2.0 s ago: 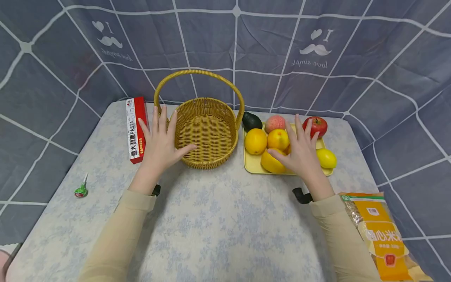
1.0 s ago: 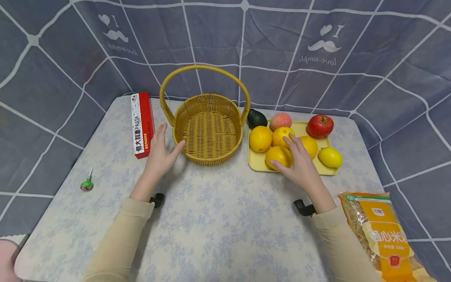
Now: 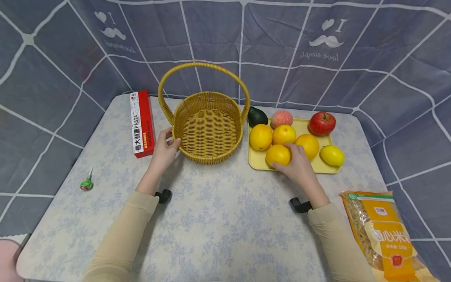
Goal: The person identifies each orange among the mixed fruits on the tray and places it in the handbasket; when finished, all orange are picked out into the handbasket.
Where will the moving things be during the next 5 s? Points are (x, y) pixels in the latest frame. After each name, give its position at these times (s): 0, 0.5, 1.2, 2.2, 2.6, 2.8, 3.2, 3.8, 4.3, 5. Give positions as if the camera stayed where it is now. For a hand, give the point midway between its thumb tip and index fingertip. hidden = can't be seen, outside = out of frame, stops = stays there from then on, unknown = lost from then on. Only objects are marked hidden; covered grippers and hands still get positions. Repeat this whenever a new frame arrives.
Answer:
orange: (278, 157) (274, 153) (213, 126) (193, 135) (193, 136) stops
right hand: (277, 154) (273, 150) (210, 123) (190, 131) (191, 133) (198, 127) (226, 126) (288, 131) (312, 133) (308, 139)

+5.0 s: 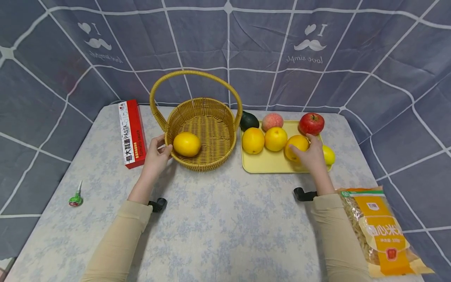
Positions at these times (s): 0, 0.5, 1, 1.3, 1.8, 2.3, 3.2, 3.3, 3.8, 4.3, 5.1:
orange: (297, 148) (297, 147) (298, 147) (303, 142) (274, 132) (230, 133) (207, 128) (207, 129) stops
right hand: (299, 140) (297, 142) (299, 142) (304, 136) (277, 125) (228, 129) (203, 124) (203, 126) (201, 128) (206, 125) (269, 128)

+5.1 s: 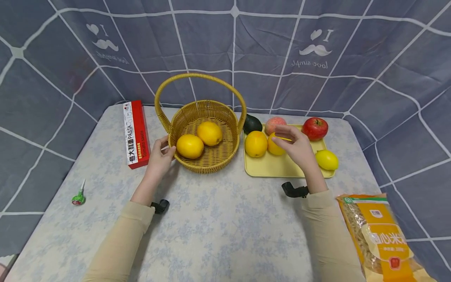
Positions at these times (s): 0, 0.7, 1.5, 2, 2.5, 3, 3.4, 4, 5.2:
orange: (277, 144) (277, 144) (277, 144) (279, 143) (279, 143) (284, 139) (268, 134) (227, 141) (216, 144)
right hand: (272, 132) (289, 132) (285, 137) (281, 139) (280, 140) (286, 136) (269, 131) (226, 137) (213, 143)

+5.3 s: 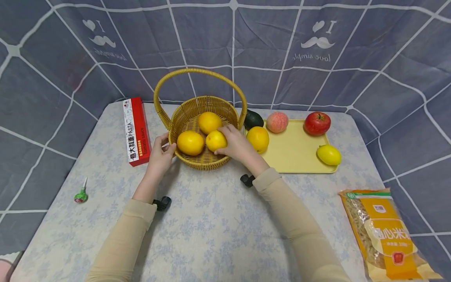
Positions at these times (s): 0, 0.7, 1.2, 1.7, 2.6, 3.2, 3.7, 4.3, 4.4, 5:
orange: (258, 139) (258, 139) (258, 139) (258, 139) (258, 139) (256, 141) (257, 139) (249, 138) (245, 139) (222, 146)
right hand: (213, 140) (237, 133) (261, 128) (267, 129) (258, 132) (256, 133) (257, 133) (248, 130) (244, 130) (219, 138)

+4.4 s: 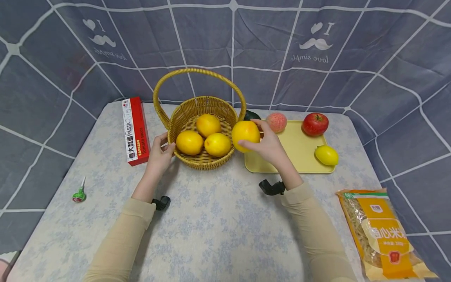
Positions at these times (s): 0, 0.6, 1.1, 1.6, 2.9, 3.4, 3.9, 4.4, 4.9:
orange: (245, 136) (222, 143) (214, 143) (216, 122) (218, 118) (219, 120) (213, 127) stops
right hand: (243, 130) (218, 138) (209, 138) (212, 118) (217, 113) (217, 116) (213, 122) (213, 120) (229, 130)

